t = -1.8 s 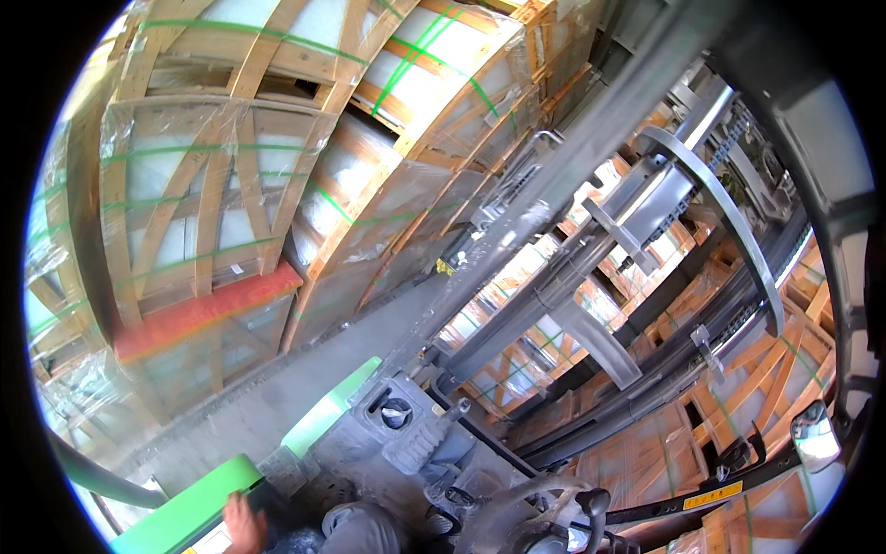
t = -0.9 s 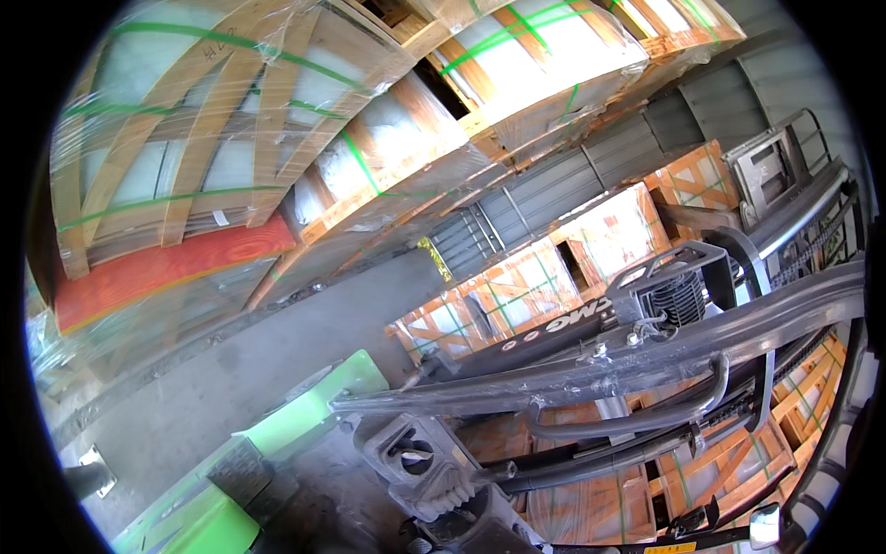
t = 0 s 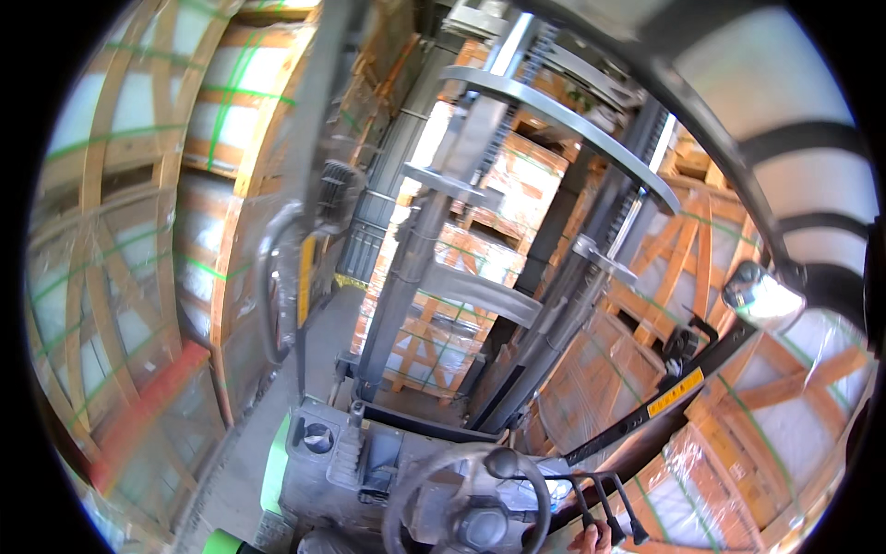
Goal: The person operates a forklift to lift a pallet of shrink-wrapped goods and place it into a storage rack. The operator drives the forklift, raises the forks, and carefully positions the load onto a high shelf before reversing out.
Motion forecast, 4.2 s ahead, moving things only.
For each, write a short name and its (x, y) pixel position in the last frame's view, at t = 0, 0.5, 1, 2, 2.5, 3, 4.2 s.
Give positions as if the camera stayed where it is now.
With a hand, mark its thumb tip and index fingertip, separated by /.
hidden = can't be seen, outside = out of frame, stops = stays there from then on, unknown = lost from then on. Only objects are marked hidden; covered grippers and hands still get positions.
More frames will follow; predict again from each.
left hand: outside (325, 498)/(330, 497) (339, 460)/(329, 469) (551, 513)/(531, 510) (454, 444)/(429, 449) (320, 456)/(329, 460) (352, 470)/(353, 485)
right hand: (592, 527)/(592, 521) (569, 541)/(583, 526) outside outside unknown

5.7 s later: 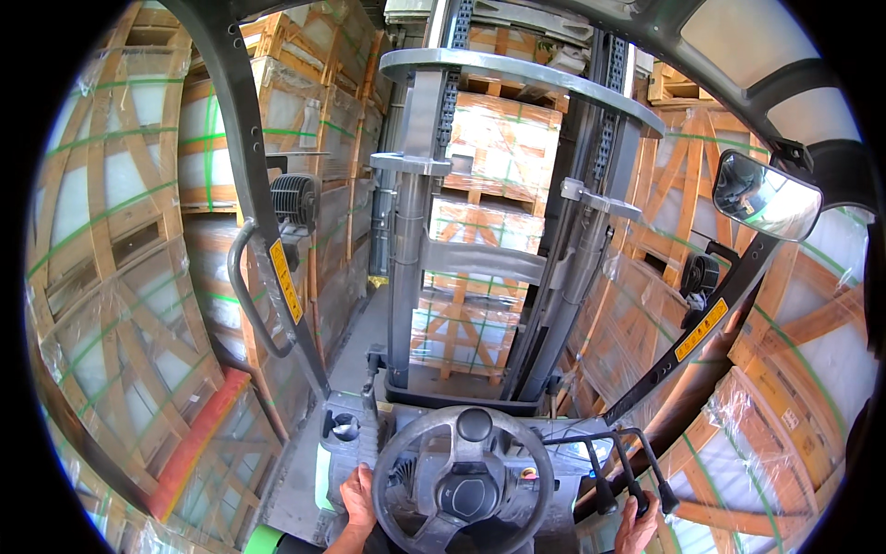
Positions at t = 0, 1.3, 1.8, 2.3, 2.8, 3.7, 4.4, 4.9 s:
right hand: (633, 501)/(644, 496) (420, 547)/(426, 529) (449, 443)/(458, 419) (461, 418)/(471, 407) (457, 421)/(468, 409) (596, 511)/(609, 492) (655, 522)/(663, 509) (646, 500)/(643, 499)

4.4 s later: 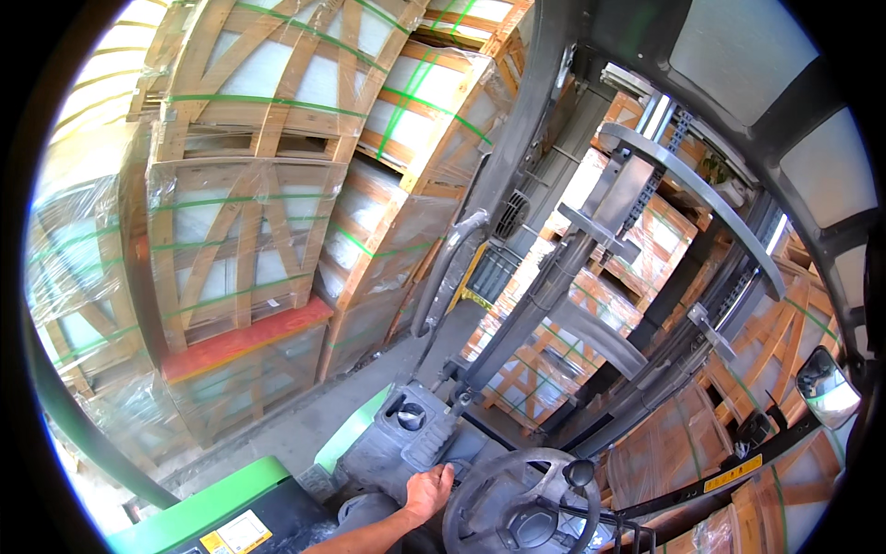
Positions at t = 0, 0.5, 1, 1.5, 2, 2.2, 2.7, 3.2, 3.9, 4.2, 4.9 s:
left hand: (450, 467)/(445, 477) (444, 465)/(440, 474) (443, 465)/(439, 475) (444, 465)/(438, 477) (439, 460)/(433, 469) (438, 462)/(434, 473) (436, 463)/(432, 473) (429, 458)/(424, 473) (434, 461)/(427, 474) stops

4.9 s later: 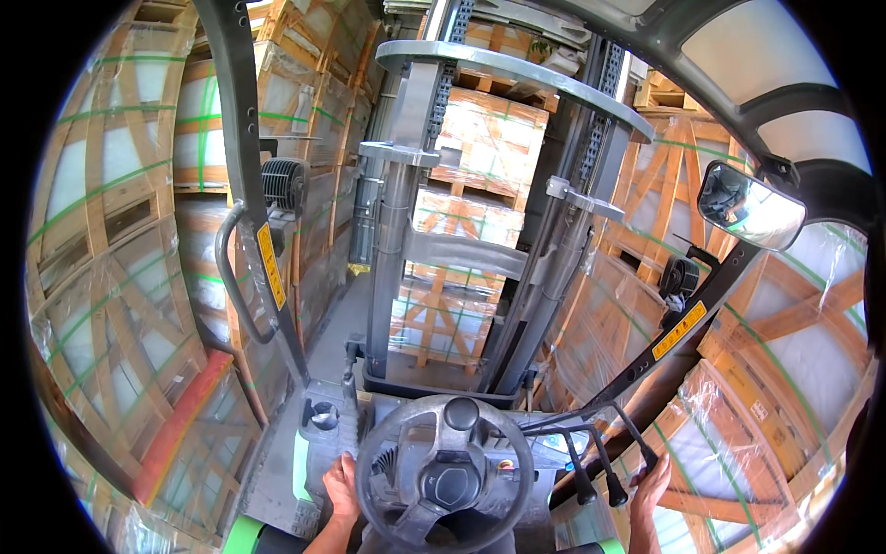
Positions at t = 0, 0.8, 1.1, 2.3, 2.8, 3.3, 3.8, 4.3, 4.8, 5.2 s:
black hydraulic control lever: (584, 489) (584, 489) (584, 489) (584, 489) (584, 489) (584, 489) (584, 489) (584, 489) (583, 486) (585, 461)
black hydraulic control lever: (651, 460) (656, 446) (646, 485) (647, 480) (645, 488) stops
left hand: (346, 454)/(353, 468) (347, 454)/(354, 466) (345, 455)/(353, 467) (346, 455)/(354, 468) (348, 454)/(356, 465) (364, 454)/(371, 464) (365, 455)/(369, 465) (339, 451)/(350, 465) stops
right hand: (670, 454)/(654, 459) (672, 439)/(657, 446) (664, 480)/(650, 481) (668, 474)/(653, 478) (663, 485)/(650, 485) (653, 482)/(649, 477) (643, 493)/(629, 493) (614, 497)/(622, 489) (581, 491)/(592, 476) (593, 456)/(591, 451)

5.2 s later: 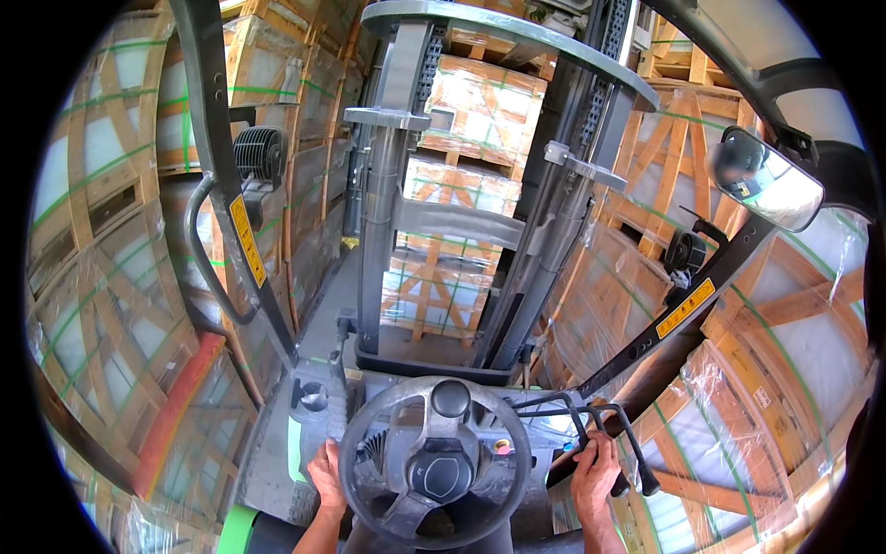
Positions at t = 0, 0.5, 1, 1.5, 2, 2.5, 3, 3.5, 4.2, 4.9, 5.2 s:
black hydraulic control lever: (586, 446) (587, 436) (586, 451) (588, 461) (587, 479) (582, 475) (588, 430) (585, 487) stops
black hydraulic control lever: (617, 482) (617, 482) (617, 482) (617, 482) (617, 482) (617, 482) (617, 482) (615, 475) (625, 422) (629, 432) (622, 450)
right hand: (594, 441)/(592, 435) (597, 429)/(594, 425) (593, 448)/(591, 442) (592, 454)/(591, 447) (622, 487)/(632, 476) (582, 474)/(592, 460) (594, 432)/(594, 425) (594, 486)/(610, 470) (632, 416)/(632, 418) (631, 430)/(633, 431) (626, 448)/(627, 448)

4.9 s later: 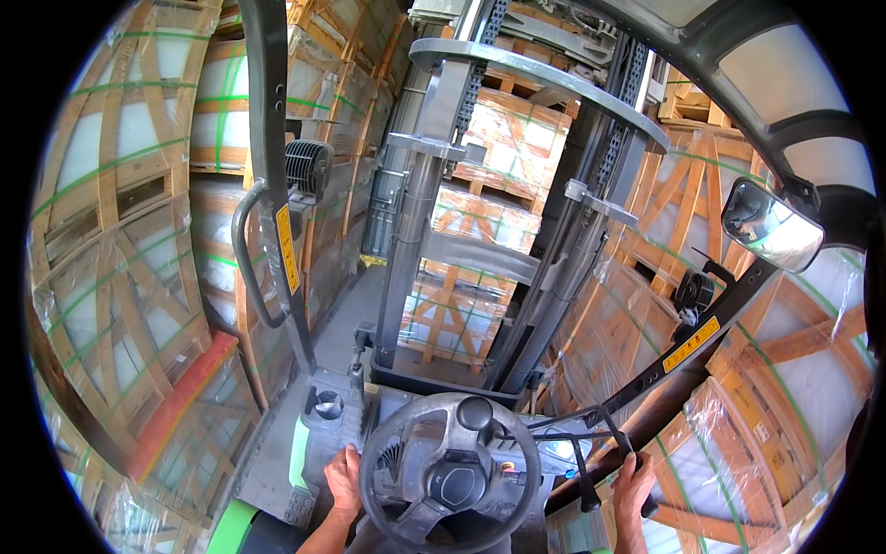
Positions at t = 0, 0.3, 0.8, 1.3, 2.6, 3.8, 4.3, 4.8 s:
black steering wheel with spinner knob: (451, 475) (451, 475) (451, 475) (451, 475) (449, 478) (443, 487) (441, 494) (432, 499)
black hydraulic control lever: (631, 457) (623, 473) hidden hidden (629, 518) stops
left hand: (350, 447)/(355, 461) (349, 448)/(356, 459) (363, 447)/(368, 456) (367, 444)/(371, 454) (349, 448)/(356, 458) (340, 454)/(348, 469) (335, 460)/(343, 477) (321, 461)/(333, 479)
right hand: (633, 457)/(634, 458) (627, 473)/(628, 473) (617, 496)/(636, 489) (531, 515)/(558, 488) (452, 413)/(463, 396) (497, 530)/(512, 519) (490, 544)/(505, 536) (482, 551)/(500, 544)

